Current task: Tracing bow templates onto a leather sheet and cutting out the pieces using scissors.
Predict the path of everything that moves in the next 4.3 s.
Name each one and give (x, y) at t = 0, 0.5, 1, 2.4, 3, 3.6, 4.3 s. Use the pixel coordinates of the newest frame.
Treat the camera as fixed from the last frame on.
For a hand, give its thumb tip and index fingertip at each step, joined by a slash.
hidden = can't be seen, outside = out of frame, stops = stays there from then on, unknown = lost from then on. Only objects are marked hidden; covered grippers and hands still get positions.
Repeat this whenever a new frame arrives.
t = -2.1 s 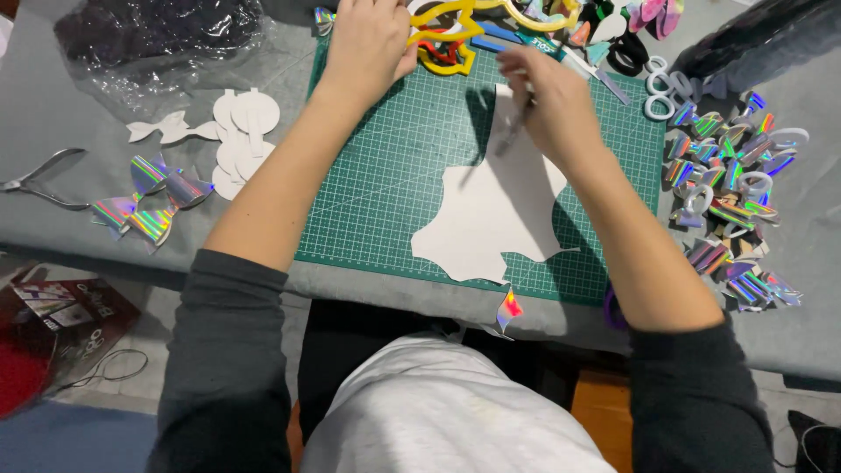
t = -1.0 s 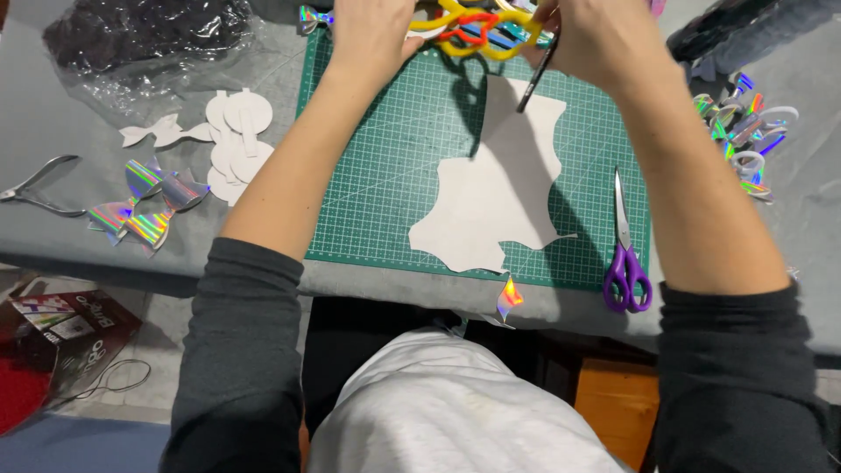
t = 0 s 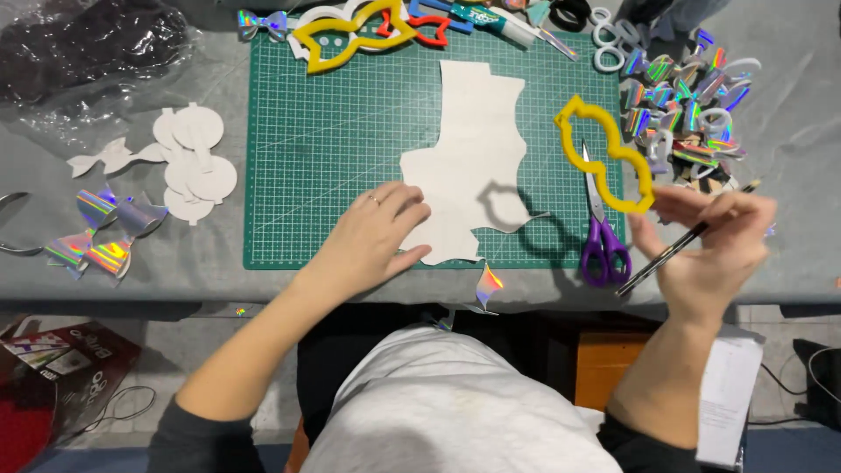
black pencil: (689, 238) (646, 259) (600, 273) (566, 284) (588, 263) (560, 255) (562, 248)
yellow two-lobed bow template: (605, 156) (576, 183) (519, 220) (503, 221) (525, 192) (490, 201) (495, 194)
white leather sheet: (465, 168) (460, 178) (456, 213) stops
left hand: (427, 256)/(427, 215) (433, 277)/(394, 160) (433, 305)/(405, 200) (446, 256)/(432, 178) (435, 322)/(447, 257) (454, 229)/(454, 163) (465, 207)/(472, 155)
right hand: (635, 218)/(706, 213) (602, 237)/(666, 233) (556, 257)/(605, 245) (525, 266)/(572, 267) (541, 245)/(588, 244) (522, 243)/(566, 233) (524, 232)/(569, 220)

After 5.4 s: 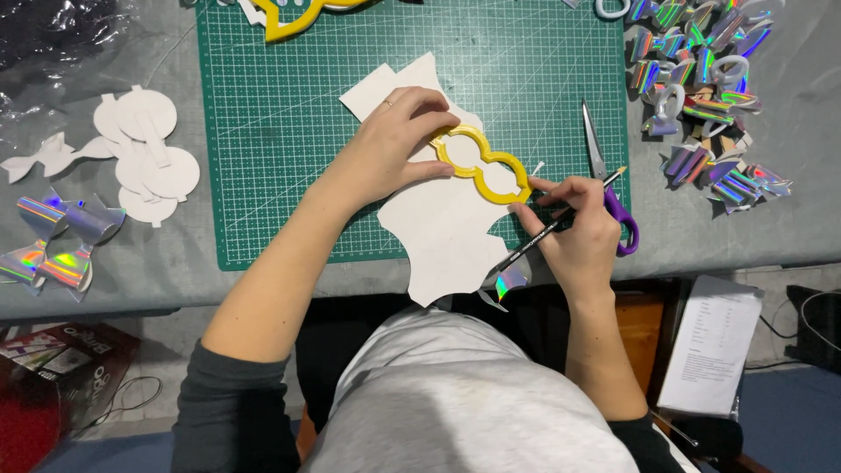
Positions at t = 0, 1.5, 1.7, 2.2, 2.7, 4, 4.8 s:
black pencil: (560, 219) (560, 220) (563, 224) (561, 149) (532, 163) (553, 140) (582, 129)
left hand: (450, 177)/(454, 124) (457, 176)/(472, 131) (455, 187)/(475, 147) (453, 190)/(482, 143) stops
right hand: (516, 205)/(563, 189) (516, 210)/(555, 191) (518, 215)/(555, 189) (501, 152)/(526, 139) (479, 140)/(507, 140) (492, 146)/(516, 143) (517, 140)/(541, 138)

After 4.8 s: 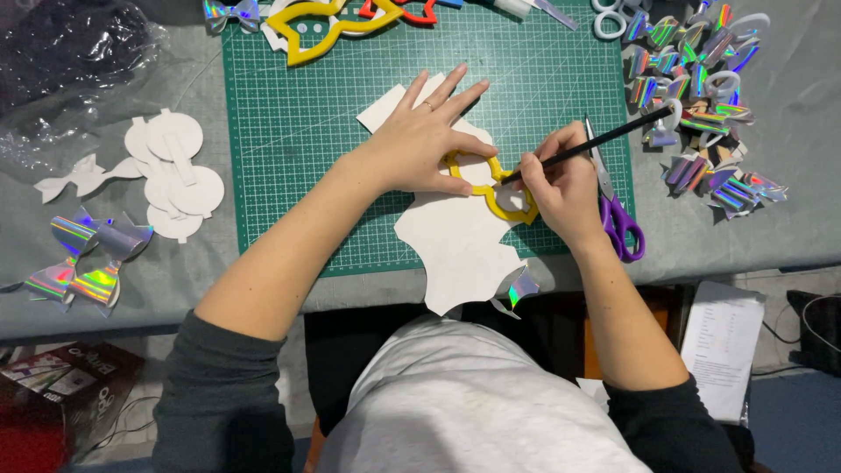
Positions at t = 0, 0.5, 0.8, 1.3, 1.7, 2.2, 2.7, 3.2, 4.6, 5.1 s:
black pencil: (586, 146) (556, 169) (545, 170) (547, 205) (559, 220) (590, 197) (599, 218) (601, 214) (610, 163) (616, 160)
right hand: (525, 157)/(547, 154) (505, 157)/(529, 154) (493, 159)/(518, 157) (501, 174)/(522, 180) (512, 186)/(536, 191) (535, 175)/(556, 182) (551, 192)/(570, 198) (551, 199)/(572, 203) (549, 180)/(570, 178) (555, 176)/(576, 176)

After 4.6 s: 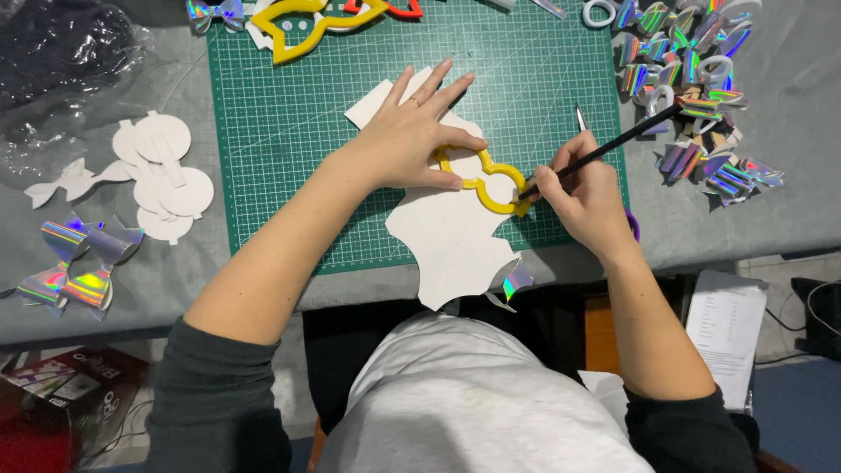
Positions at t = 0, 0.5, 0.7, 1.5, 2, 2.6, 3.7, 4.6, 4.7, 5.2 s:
black pencil: (601, 152) (606, 149) (602, 150) (693, 225) (541, 235) (541, 242) (582, 230) (527, 223) stops
yellow two-lobed bow template: (482, 176) (482, 177) (480, 175) (420, 117) (451, 195) (454, 199) (502, 169) (436, 196) stops
left hand: (460, 195)/(479, 149) (459, 196)/(478, 148) (460, 195)/(479, 147) (395, 144)/(400, 82) (426, 211)/(444, 164) (424, 219)/(443, 159) (369, 235)/(355, 162) (406, 217)/(401, 167) stops
right hand: (539, 171)/(561, 169) (545, 167)/(567, 166) (543, 171)/(563, 169) (644, 190)/(658, 188) (495, 234)/(510, 193) (494, 239)/(508, 209) (534, 212)/(557, 190) (479, 226)/(491, 195) stops

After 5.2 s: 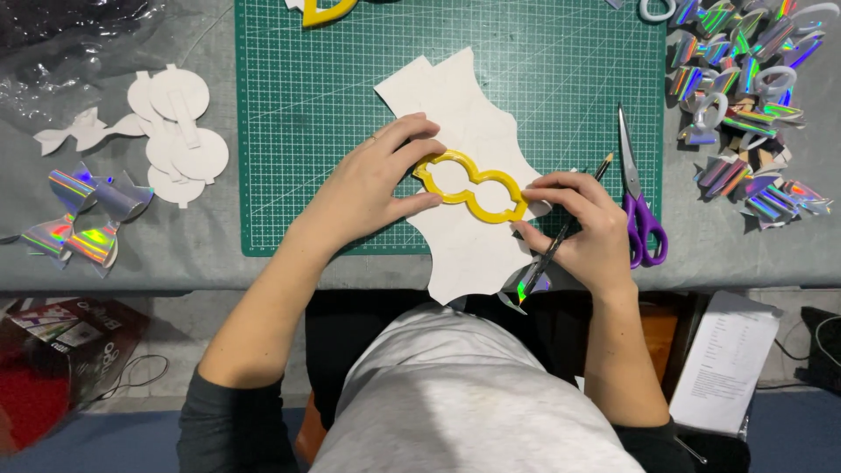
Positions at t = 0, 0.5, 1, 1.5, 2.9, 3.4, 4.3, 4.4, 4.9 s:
black pencil: (568, 225) (566, 225) (565, 224) (566, 225) (567, 223) (606, 216) (516, 181) (519, 182) (530, 168)
left hand: (437, 204)/(438, 153) (438, 201)/(438, 147) (437, 201)/(437, 145) (442, 204)/(436, 148) (449, 203)/(461, 149) (448, 208)/(459, 161) (437, 204)/(455, 164) (436, 203)/(454, 164) (438, 203)/(460, 159)
right hand: (515, 225)/(530, 192) (515, 224)/(530, 192) (514, 223)/(528, 193) (514, 224)/(529, 192) (516, 224)/(530, 194) (564, 166)/(556, 166) (446, 170)/(467, 167) (445, 169)/(467, 167) (459, 169)/(479, 167)

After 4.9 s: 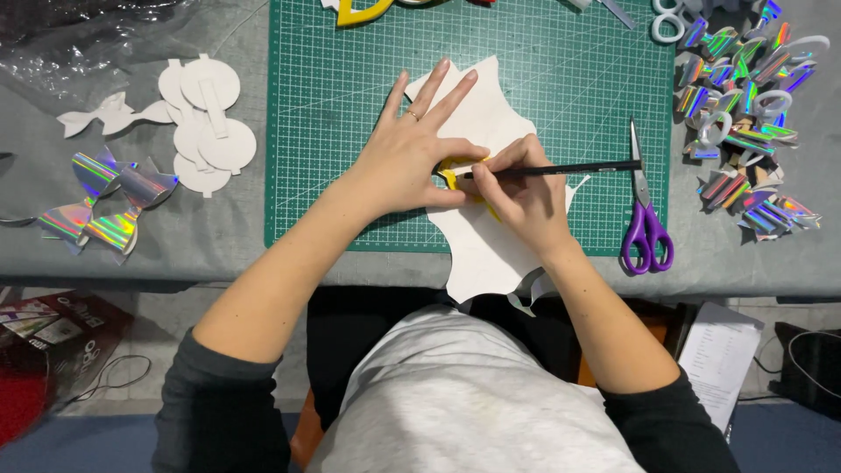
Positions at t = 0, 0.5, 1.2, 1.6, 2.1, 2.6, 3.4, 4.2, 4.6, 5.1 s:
black pencil: (549, 169) (574, 134) (591, 147) (550, 166) (551, 214) (573, 225) (610, 236) (624, 212) (595, 201) (619, 162)
right hand: (481, 168)/(500, 167) (499, 170)/(520, 165) (506, 156)/(528, 154) (480, 160)/(502, 159) (492, 176)/(515, 180) (505, 187)/(528, 195) (542, 197)/(566, 205) (541, 195)/(562, 198) (522, 189)/(540, 190) (540, 189)/(563, 188)

